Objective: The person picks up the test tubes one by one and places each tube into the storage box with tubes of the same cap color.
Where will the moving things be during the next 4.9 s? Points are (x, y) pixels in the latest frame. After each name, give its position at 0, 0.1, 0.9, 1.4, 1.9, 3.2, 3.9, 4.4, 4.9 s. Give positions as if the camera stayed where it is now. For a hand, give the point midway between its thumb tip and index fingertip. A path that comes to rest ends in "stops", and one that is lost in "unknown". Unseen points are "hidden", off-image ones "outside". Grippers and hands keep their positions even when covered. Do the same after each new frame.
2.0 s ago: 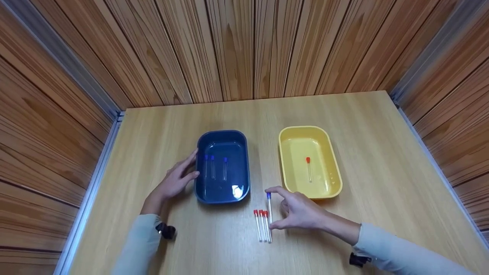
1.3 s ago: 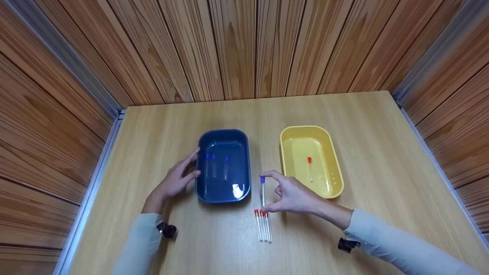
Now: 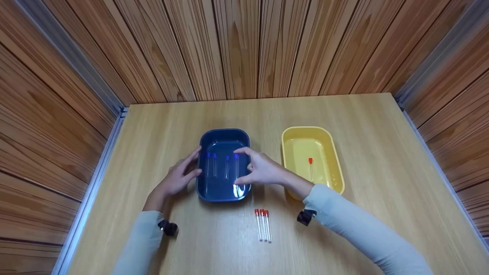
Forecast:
blue-capped test tube: (236, 168) (234, 168) (225, 158) (220, 155) (216, 158) (214, 164) stops
right hand: (238, 166) (236, 165) (225, 157) (222, 154) (218, 156) (218, 162) (218, 164) (217, 160) (217, 157)

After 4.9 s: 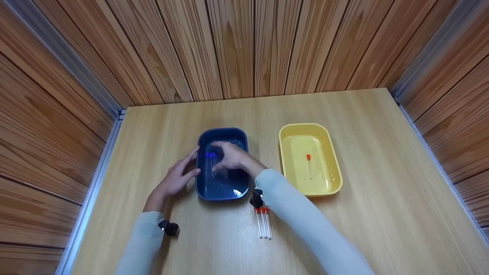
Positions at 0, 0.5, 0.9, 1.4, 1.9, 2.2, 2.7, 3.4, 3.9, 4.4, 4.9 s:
right hand: (215, 156) (216, 153) (220, 153) (226, 152) (234, 160) (238, 163) (248, 163) (269, 163) (281, 161) (300, 158) (313, 156)

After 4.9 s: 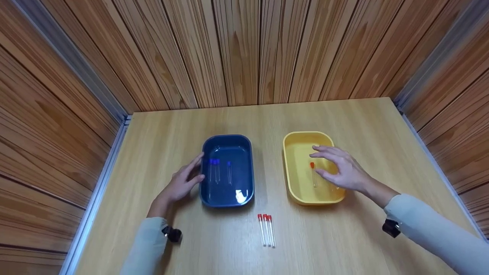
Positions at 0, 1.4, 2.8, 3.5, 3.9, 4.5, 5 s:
left hand: (207, 164) (207, 164) (207, 163) (207, 163) (209, 162) (219, 165) (236, 177)
right hand: (317, 164) (334, 152) (339, 161) stops

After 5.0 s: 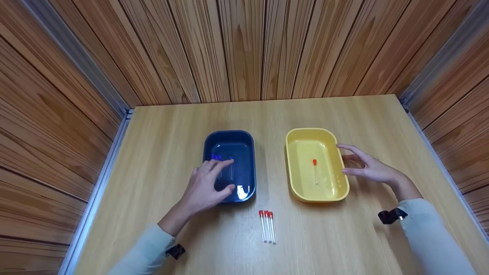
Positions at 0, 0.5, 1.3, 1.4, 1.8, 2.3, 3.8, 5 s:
red-capped test tube: (263, 226) (263, 226) (263, 226) (263, 226) (263, 226) (263, 226) (264, 224) (281, 218)
left hand: (238, 173) (262, 188) (279, 214) (278, 216) (273, 223) (268, 226) (269, 224) (286, 217)

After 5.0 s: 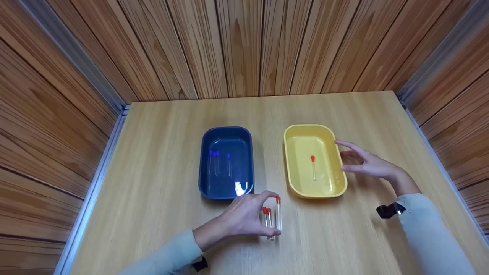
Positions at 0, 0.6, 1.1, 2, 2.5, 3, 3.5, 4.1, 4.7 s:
red-capped test tube: (279, 215) (288, 194) (297, 179) (305, 166) (309, 160) (309, 153) (312, 148) (315, 146) (318, 152)
left hand: (284, 213) (294, 193) (301, 178) (309, 168) (313, 162) (313, 154) (316, 149) (318, 148) (322, 154)

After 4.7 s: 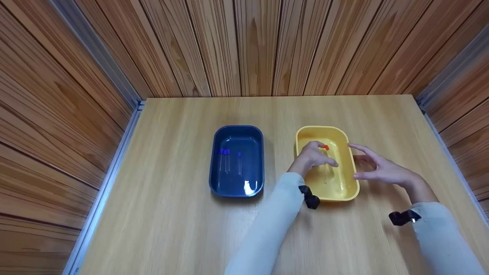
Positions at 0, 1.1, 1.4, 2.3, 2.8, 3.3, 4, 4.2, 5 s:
left hand: (335, 157) (335, 163) (334, 164) (336, 157) (334, 156) (316, 180) (285, 221) (280, 223) (278, 224)

